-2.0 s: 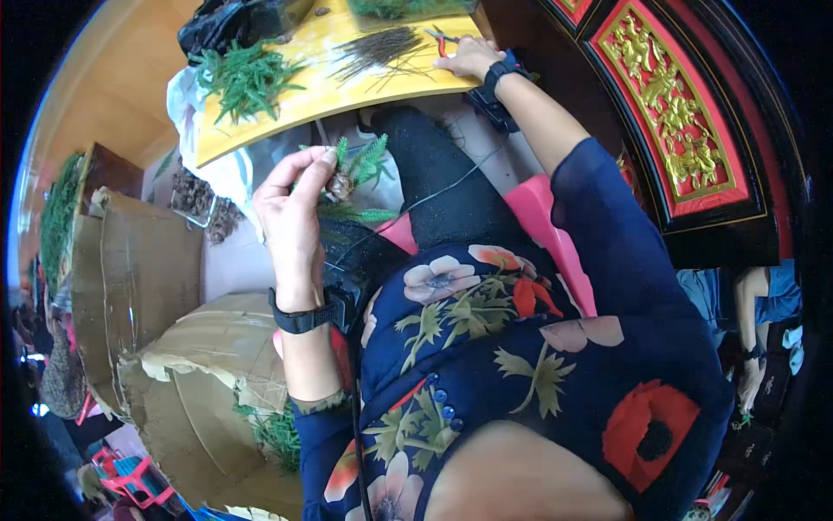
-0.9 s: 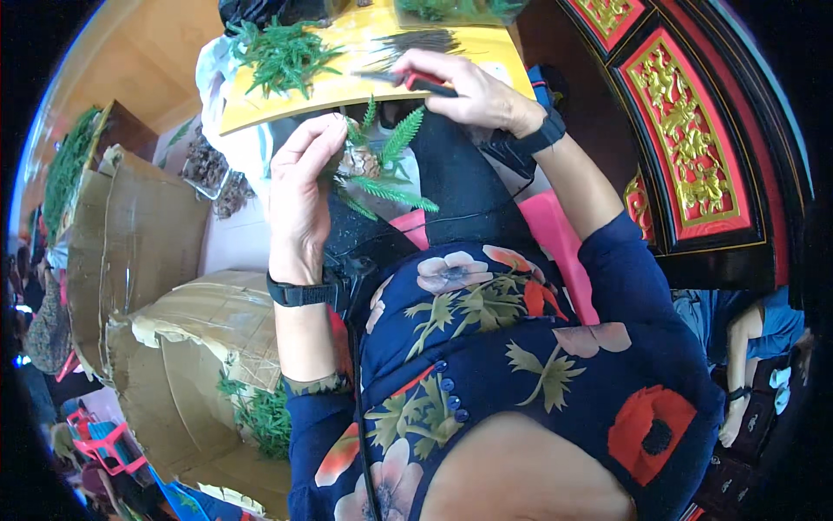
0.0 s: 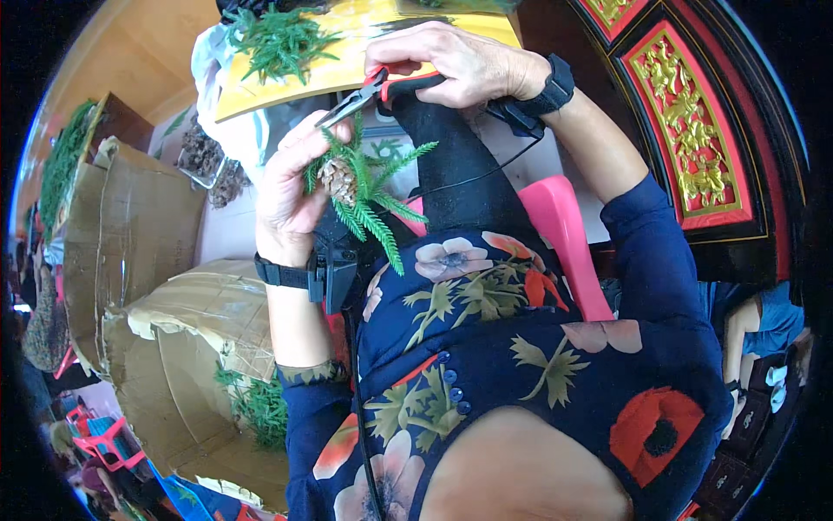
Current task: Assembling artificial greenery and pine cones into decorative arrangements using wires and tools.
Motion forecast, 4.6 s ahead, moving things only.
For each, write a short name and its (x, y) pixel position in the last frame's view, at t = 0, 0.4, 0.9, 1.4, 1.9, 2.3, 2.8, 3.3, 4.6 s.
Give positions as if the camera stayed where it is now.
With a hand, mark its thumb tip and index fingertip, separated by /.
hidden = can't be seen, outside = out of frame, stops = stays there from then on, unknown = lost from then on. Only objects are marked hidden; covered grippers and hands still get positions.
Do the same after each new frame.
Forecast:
red-handled needle-nose pliers: (379, 87) (370, 92) (376, 83) (375, 76) (376, 81) (373, 75) (366, 100) (359, 102) (352, 104)
green sprig with attached pine cone: (351, 185) (341, 139) (346, 163) (337, 157) (339, 122) (329, 130) (327, 127) (319, 127) (322, 134)
left hand: (317, 139)/(338, 128) (321, 111)/(323, 107) (314, 115)/(324, 106) (300, 119)/(320, 108) (326, 109)/(321, 99) (306, 108)/(312, 102) (304, 104)/(306, 95) (298, 106)/(295, 97) (298, 107)/(297, 99)
right hand: (416, 85)/(371, 66) (411, 102)/(393, 86) (415, 88)/(378, 59) (405, 110)/(379, 74) (392, 104)/(385, 87) (387, 99)/(390, 71) (385, 119)/(394, 100) (372, 127)/(391, 116) (361, 135)/(379, 133)

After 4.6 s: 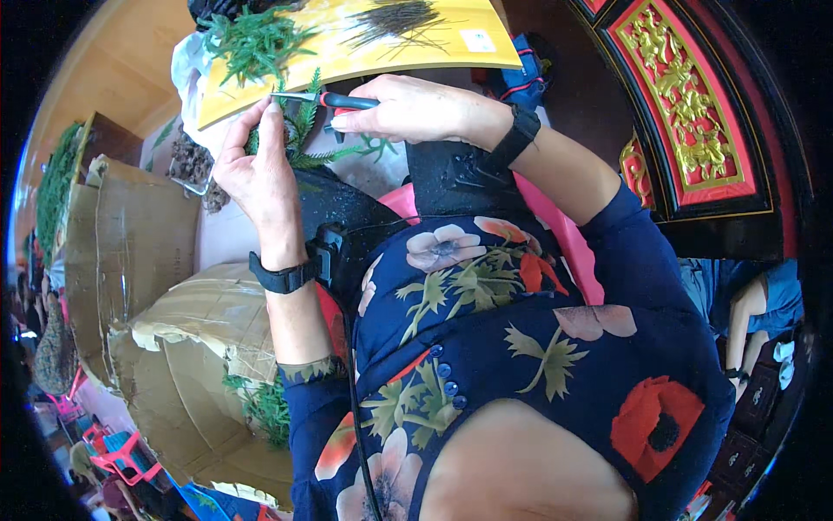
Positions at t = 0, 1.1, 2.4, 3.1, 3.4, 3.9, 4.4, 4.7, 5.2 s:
red-handled needle-nose pliers: (327, 99) (313, 80) (327, 94) (324, 87) (335, 80) (340, 91) (345, 80) (361, 77) outside
green sprig with attached pine cone: (298, 133) (290, 134) (303, 140) (300, 139) (305, 144) (308, 171) (318, 137) (328, 130) outside
left hand: (271, 109)/(270, 99) (276, 113)/(267, 106) (288, 113)/(278, 99) (288, 114)/(276, 97) (286, 109)/(283, 100) (284, 121)/(292, 121) (296, 121)/(295, 108) (315, 122)/(307, 101) (289, 116)/(262, 97)
right hand: (338, 129)/(358, 125) (356, 83)/(361, 65) (368, 123)/(372, 109) (355, 107)/(364, 87) (362, 94)/(352, 75) (371, 108)/(351, 92) (378, 95)/(358, 74) (378, 96)/(365, 79) outside

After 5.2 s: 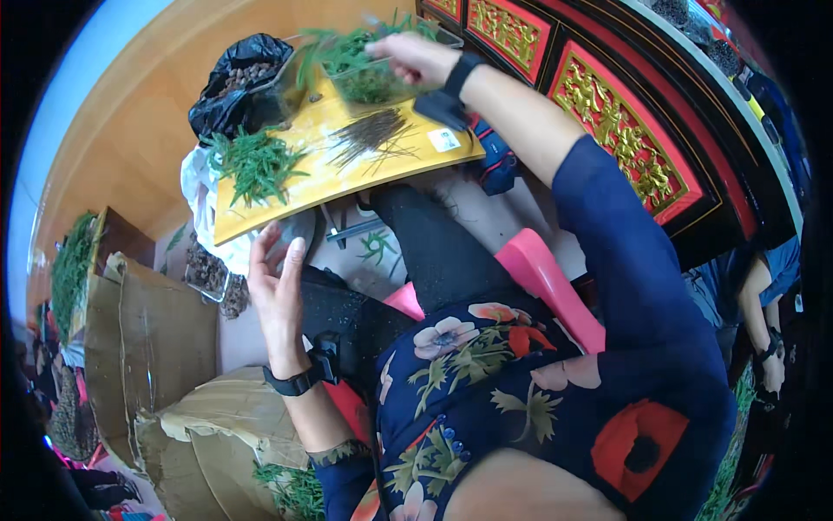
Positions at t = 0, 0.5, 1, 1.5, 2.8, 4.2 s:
red-handled needle-nose pliers: (380, 29) (436, 109) (433, 112) (439, 117) stops
small brown pine cone: hidden hidden hidden hidden (294, 123) (299, 224)
thin brown wire: hidden hidden hidden hidden (381, 166) (321, 224)
left hand: (297, 243)/(271, 225) (313, 242)/(288, 221) (318, 245)/(297, 229) (292, 154)/(280, 146) (300, 126)/(291, 118) (309, 235)/(287, 217)
right hand: (367, 50)/(374, 60) (421, 126)/(440, 119) (420, 128)/(441, 106) (381, 200)/(375, 180) (391, 137)/(388, 135) (342, 224)/(333, 211)

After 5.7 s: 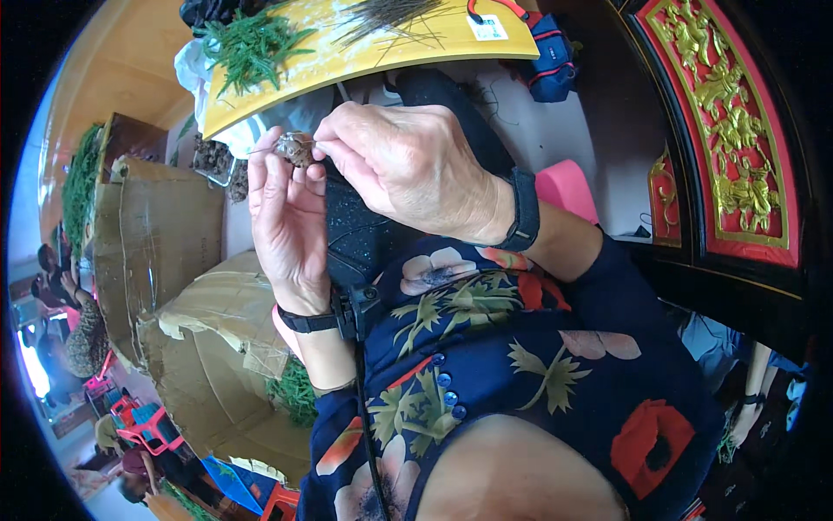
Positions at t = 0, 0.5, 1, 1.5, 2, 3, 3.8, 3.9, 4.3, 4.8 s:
small brown pine cone: (295, 150) (284, 159) (283, 165) (299, 165) (315, 158) (325, 179) (328, 162) (328, 160) (327, 156) (326, 178)
thin brown wire: (303, 142) (296, 158) (294, 159) (305, 156) (305, 150) (332, 151) (321, 144) (322, 140) (326, 125) (318, 154)
left hand: (271, 164)/(270, 130) (252, 169)/(258, 144) (248, 175)/(263, 148) (260, 174)/(277, 147) (282, 162)/(290, 142) (296, 168)/(314, 159) (325, 152)/(298, 132) (325, 151)/(298, 130) (308, 151)/(322, 127) (305, 164)/(337, 162)
right hand: (335, 150)/(338, 141) (332, 160)/(335, 152) (330, 147)/(331, 143) (338, 137)/(341, 139) (347, 127)/(351, 126) (363, 132)/(352, 127) (331, 140)/(331, 137) (331, 132)/(332, 132) (331, 125)/(327, 129) (327, 154)/(324, 155)

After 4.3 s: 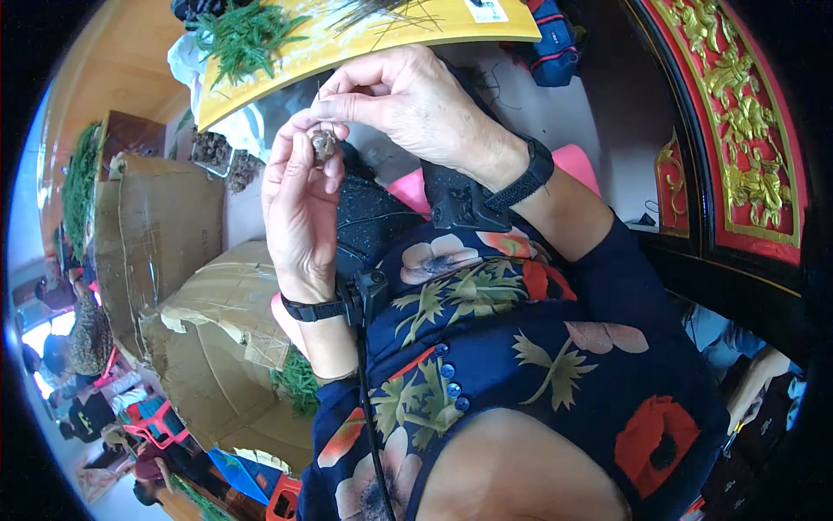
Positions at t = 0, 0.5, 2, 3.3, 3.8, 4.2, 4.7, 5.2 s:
small brown pine cone: (321, 142) (321, 165) (311, 148) (302, 155) (313, 158) (312, 150) (326, 143) (333, 177)
thin brown wire: (320, 111) (312, 141) (309, 123) (304, 137) (314, 140) (315, 139) (335, 133) (338, 157)
left hand: (301, 138)/(316, 112) (300, 151)/(332, 148) (280, 143)/(314, 141) (283, 144)/(309, 153) (301, 143)/(329, 145) (318, 143)/(330, 148) (329, 143)/(339, 142) (318, 163)/(354, 173)
right hand: (325, 110)/(321, 114) (321, 141)/(318, 142) (317, 125)/(314, 122) (327, 132)/(314, 123) (334, 126)/(317, 123) (337, 134)/(330, 125) (360, 85)/(342, 83) (362, 146)/(347, 141)

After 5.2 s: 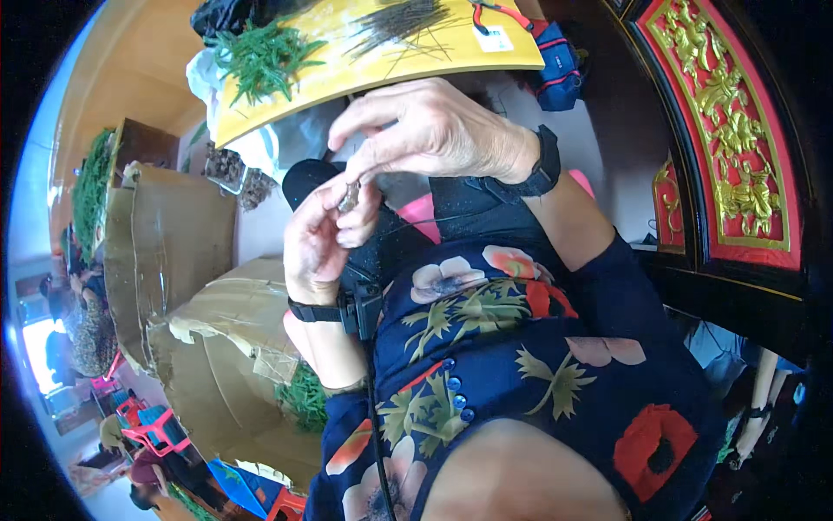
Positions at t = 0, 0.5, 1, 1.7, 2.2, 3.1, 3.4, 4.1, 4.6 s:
small brown pine cone: (348, 198) (330, 159) (345, 163) (363, 176) (371, 167) (346, 138) (361, 131) (367, 142) (344, 161)
thin brown wire: (353, 180) (337, 150) (346, 151) (376, 159) (383, 153) (352, 111) (362, 106) (361, 115) (342, 137)
green artificial pine sprig: hidden hidden hidden (244, 59) (243, 58) (315, 104) (337, 100) (349, 127) (341, 146)
left hand: (333, 184)/(367, 195) (331, 157)/(345, 158) (348, 160)/(360, 168) (256, 62)/(241, 61) (233, 61)/(233, 60) (292, 108)/(295, 99) (311, 100)/(312, 96) (332, 121)/(338, 114) (316, 127)/(326, 117)
right hand: (375, 170)/(361, 165) (355, 145)/(353, 141) (358, 140)/(354, 137) (378, 158)/(380, 157) (389, 151)/(393, 150) (368, 103)/(369, 98) (376, 102)/(379, 97) (379, 113)/(385, 110) (354, 140)/(354, 130)

